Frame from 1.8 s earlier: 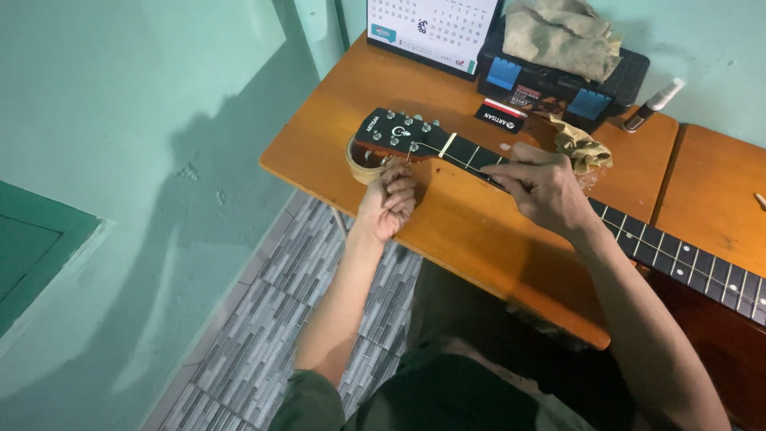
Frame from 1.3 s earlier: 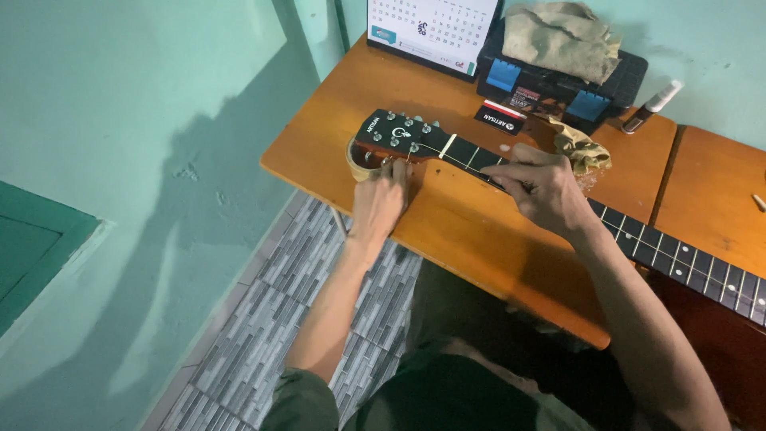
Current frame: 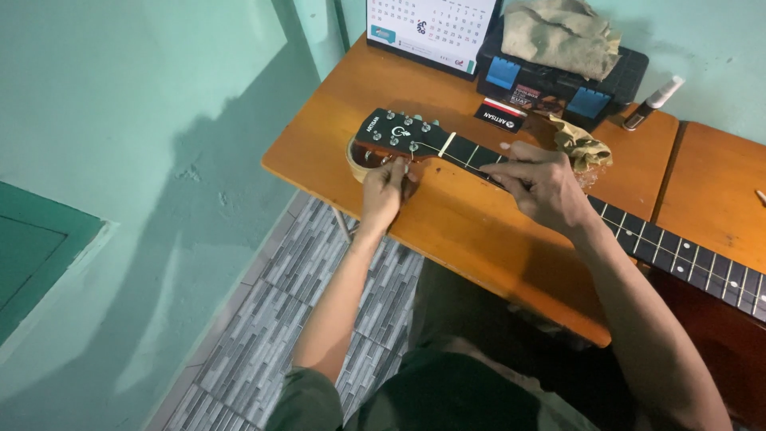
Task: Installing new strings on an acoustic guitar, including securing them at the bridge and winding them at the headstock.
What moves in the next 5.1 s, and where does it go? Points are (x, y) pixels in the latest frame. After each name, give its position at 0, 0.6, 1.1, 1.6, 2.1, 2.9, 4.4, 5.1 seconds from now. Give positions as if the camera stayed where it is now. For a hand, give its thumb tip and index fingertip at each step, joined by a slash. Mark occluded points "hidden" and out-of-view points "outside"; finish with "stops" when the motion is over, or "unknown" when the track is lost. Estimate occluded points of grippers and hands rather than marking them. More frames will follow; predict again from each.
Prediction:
left hand: (400, 162)/(414, 183) (417, 169)/(407, 175) (401, 163)/(405, 171) (411, 166)/(405, 179) (399, 162)/(407, 180) (403, 169)/(395, 180) (411, 170)/(408, 182) (416, 165)/(411, 171)

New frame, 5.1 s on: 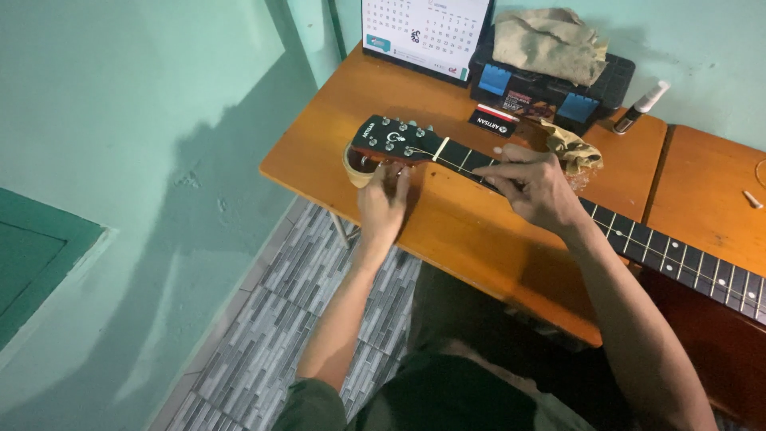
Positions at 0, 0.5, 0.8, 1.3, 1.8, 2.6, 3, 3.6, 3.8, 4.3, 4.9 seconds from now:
left hand: (411, 169)/(407, 175) (412, 162)/(417, 148) (403, 165)/(417, 146) (410, 146)/(411, 149) (401, 154)/(396, 154) (395, 165)/(400, 179) (411, 146)/(411, 148) (418, 148)/(413, 146) (407, 158)/(401, 155) (396, 178)/(396, 174) (413, 175)/(404, 184)

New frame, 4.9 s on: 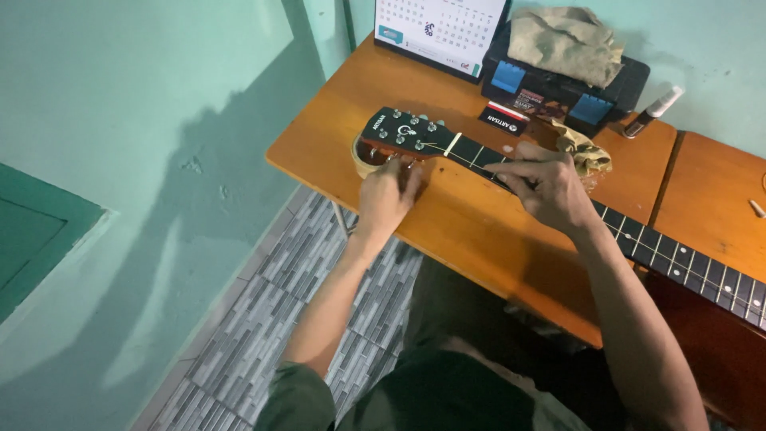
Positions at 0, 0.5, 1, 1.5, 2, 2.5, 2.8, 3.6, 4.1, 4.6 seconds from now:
left hand: (422, 172)/(412, 181) (407, 158)/(407, 173) (405, 158)/(417, 180) (418, 167)/(411, 168) (406, 160)/(417, 170) (406, 161)/(414, 176) (405, 162)/(422, 182) (407, 164)/(400, 177) (412, 173)/(405, 173) (407, 167)/(407, 172)

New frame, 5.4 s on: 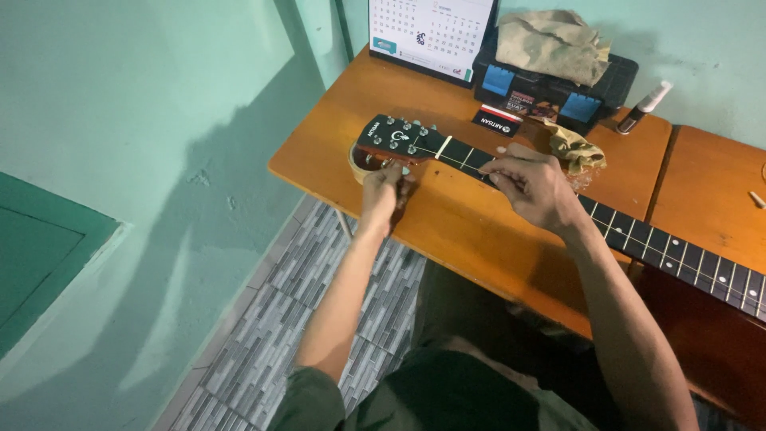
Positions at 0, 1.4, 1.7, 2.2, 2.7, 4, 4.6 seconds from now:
right hand: (491, 178)/(483, 175) (496, 170)/(490, 173) (500, 168)/(489, 169) (508, 172)/(491, 170) (503, 173)/(490, 172) stops

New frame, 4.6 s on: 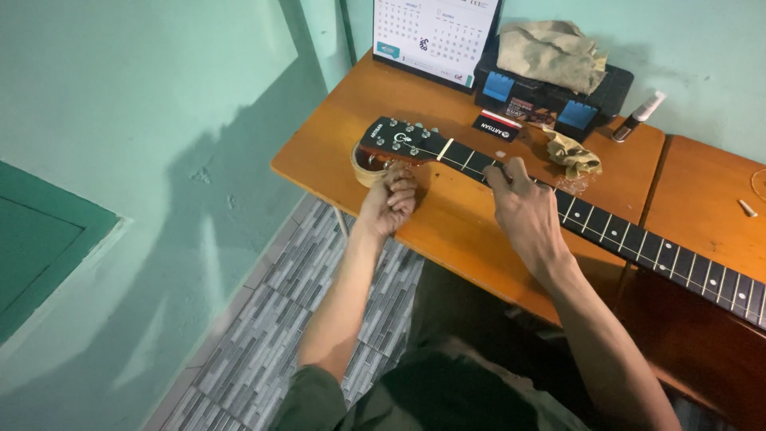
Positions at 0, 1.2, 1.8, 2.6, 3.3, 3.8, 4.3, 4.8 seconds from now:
single brass guitar string: (642, 255) (639, 257) (639, 258) (637, 257) (636, 259) (636, 256) (632, 260) (613, 256)
left hand: (404, 171)/(401, 178) (409, 169)/(409, 188) (410, 169)/(412, 181) (419, 172)/(410, 180) (406, 164)/(420, 178) (404, 168)/(411, 183) (399, 176)/(416, 188) (446, 167)/(457, 193)
right hand: (500, 178)/(490, 181) (501, 175)/(509, 175) (487, 183)/(506, 180) (488, 185)/(503, 180) (488, 184)/(505, 182) (488, 186)/(504, 185) (499, 188)/(509, 186) (729, 287)/(731, 281)

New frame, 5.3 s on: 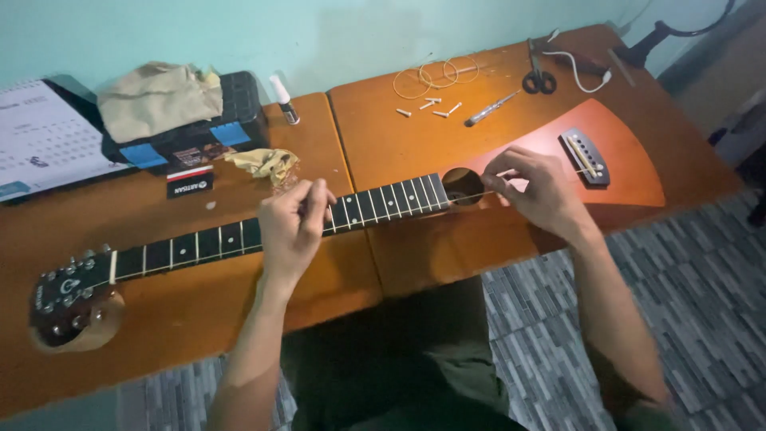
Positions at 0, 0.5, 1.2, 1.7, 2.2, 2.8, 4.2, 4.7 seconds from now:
single brass guitar string: (353, 225) (346, 251) stops
bunch of coiled guitar strings: (436, 77) (436, 77) (439, 86) (441, 88) (463, 59) (448, 88) (469, 77) (453, 85)
left hand: (321, 183)/(334, 211) (331, 146)/(318, 169) (286, 112)/(276, 124) (294, 120)/(280, 130) (304, 116)/(291, 125) (438, 43)/(435, 24) (482, 32)/(478, 33) (478, 54)/(474, 52)
right hand: (486, 179)/(485, 177) (470, 132)/(471, 134) (433, 75)/(435, 79) (438, 65)/(442, 75) (463, 29)/(464, 39) (468, 66)/(464, 61) (474, 65)/(485, 30) (456, 73)/(449, 58)

